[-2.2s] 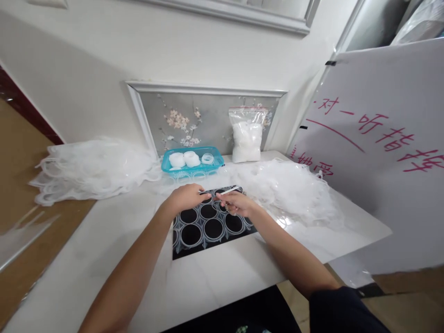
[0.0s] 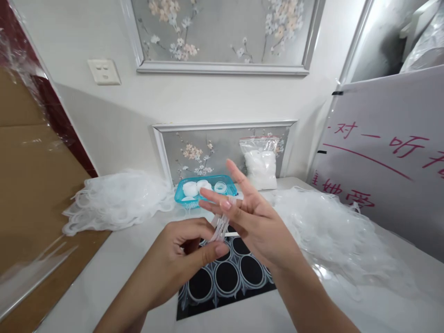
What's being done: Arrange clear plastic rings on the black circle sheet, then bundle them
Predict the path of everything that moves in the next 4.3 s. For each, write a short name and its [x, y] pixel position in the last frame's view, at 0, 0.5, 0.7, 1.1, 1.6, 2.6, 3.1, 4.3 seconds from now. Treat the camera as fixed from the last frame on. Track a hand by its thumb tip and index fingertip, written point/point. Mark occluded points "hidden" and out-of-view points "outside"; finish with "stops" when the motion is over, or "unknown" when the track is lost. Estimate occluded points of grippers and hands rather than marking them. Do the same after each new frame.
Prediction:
bundle of clear plastic rings: [221, 227] [220, 220] [220, 217] [221, 218] [221, 218] [224, 220] [202, 208] [212, 230]
left hand: [225, 244]/[219, 257] [228, 237]/[226, 240] [225, 236]/[221, 249] [225, 234]/[228, 242] [224, 235]/[228, 241] [224, 239]/[232, 232] [194, 218]/[204, 194] [211, 265]/[206, 279]
right hand: [226, 197]/[228, 164] [231, 200]/[230, 162] [229, 209]/[231, 161] [230, 198]/[236, 160] [233, 190]/[235, 162] [229, 187]/[231, 165] [200, 221]/[214, 174] [222, 215]/[235, 169]

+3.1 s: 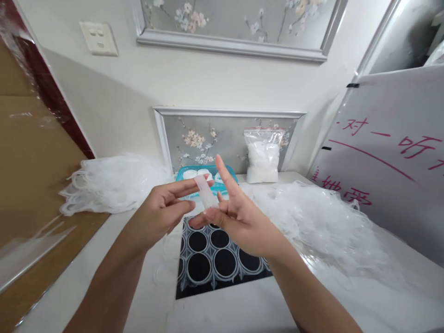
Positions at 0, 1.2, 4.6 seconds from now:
bundle of clear plastic rings: [206, 194] [219, 217] [192, 178]
left hand: [197, 204]/[207, 181] [217, 251]/[210, 265] [196, 179]/[194, 176]
right hand: [206, 207]/[220, 160] [234, 201]/[244, 155] [243, 227]/[243, 222]

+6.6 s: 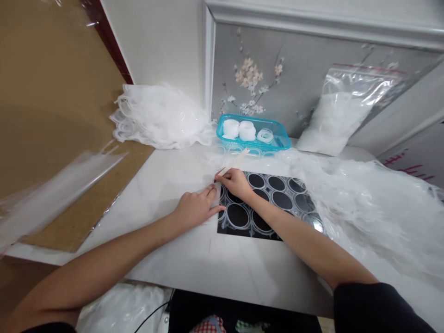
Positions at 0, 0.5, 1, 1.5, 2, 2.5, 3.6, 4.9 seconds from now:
white pen-like tool: [232, 164] [229, 180] [244, 170] [263, 157] [286, 144] [255, 169] hidden [342, 163]
left hand: [223, 208]/[213, 189] [223, 207]/[215, 189] [224, 202]/[215, 190] [228, 171]/[226, 159] [221, 168]/[221, 168] [229, 194]/[229, 190] [226, 198]/[227, 193] [270, 203]/[279, 188]

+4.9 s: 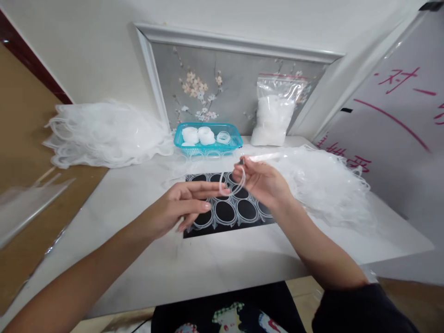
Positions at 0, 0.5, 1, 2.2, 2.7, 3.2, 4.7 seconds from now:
white pen-like tool: [260, 158] [230, 172] [232, 171] [267, 155] [246, 170] [268, 167] [239, 176]
left hand: [211, 203]/[223, 188] [210, 202]/[211, 191] [210, 203]/[211, 192] [211, 200]/[210, 194] [227, 176]/[223, 179] [222, 172]/[221, 176] [223, 172]/[223, 173]
right hand: [241, 158]/[239, 162] [214, 181]/[213, 184] [216, 181]/[214, 183] [242, 158]/[240, 161] [232, 170]/[229, 176] [251, 162]/[251, 163] [220, 189]/[224, 194]

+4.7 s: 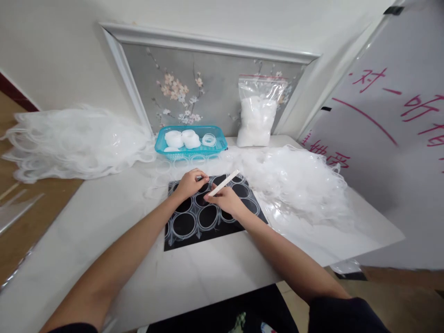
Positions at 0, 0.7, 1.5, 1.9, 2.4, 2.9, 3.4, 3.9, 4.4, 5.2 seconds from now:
white pen-like tool: [223, 183] [231, 161] [222, 165] [228, 160] [241, 179] [241, 183] [243, 184] [285, 164] [306, 148] [233, 174]
clear plastic ring: hidden hidden hidden [215, 180] [209, 192] [210, 197] [208, 197] hidden hidden hidden
left hand: [208, 178]/[208, 180] [205, 178]/[199, 188] [207, 195]/[205, 201] [208, 181]/[205, 194] [203, 173]/[197, 185] [204, 173]/[196, 184] [200, 172]/[192, 185] [214, 176]/[215, 181] [226, 213]/[220, 195] [227, 213]/[223, 196]
right hand: [204, 197]/[208, 202] [213, 165]/[214, 168] [205, 170]/[207, 171] [210, 167]/[210, 170] [231, 185]/[226, 190] [232, 188]/[230, 193] [232, 193]/[230, 197] [265, 163]/[260, 166] [272, 161]/[269, 163] [219, 181]/[218, 183]

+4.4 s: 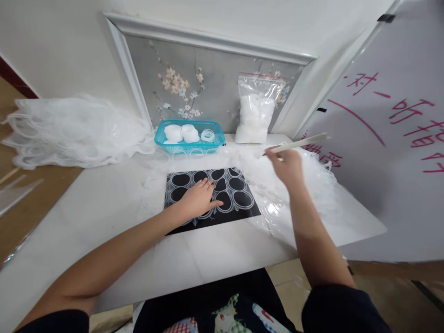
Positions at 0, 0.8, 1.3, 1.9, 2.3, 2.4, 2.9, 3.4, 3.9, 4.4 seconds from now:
white pen-like tool: [297, 143] [229, 167] [228, 169] [227, 169] [227, 169] [227, 170] [226, 170] [225, 169] [226, 170] [232, 145]
right hand: [266, 155]/[263, 157] [215, 174]/[214, 176] [215, 175]/[213, 177] [215, 175]/[213, 177] [216, 174]/[214, 176] [216, 175]/[214, 176] [216, 175]/[214, 176] [215, 175]/[213, 176] [215, 174]/[214, 176] [227, 155]/[225, 156]

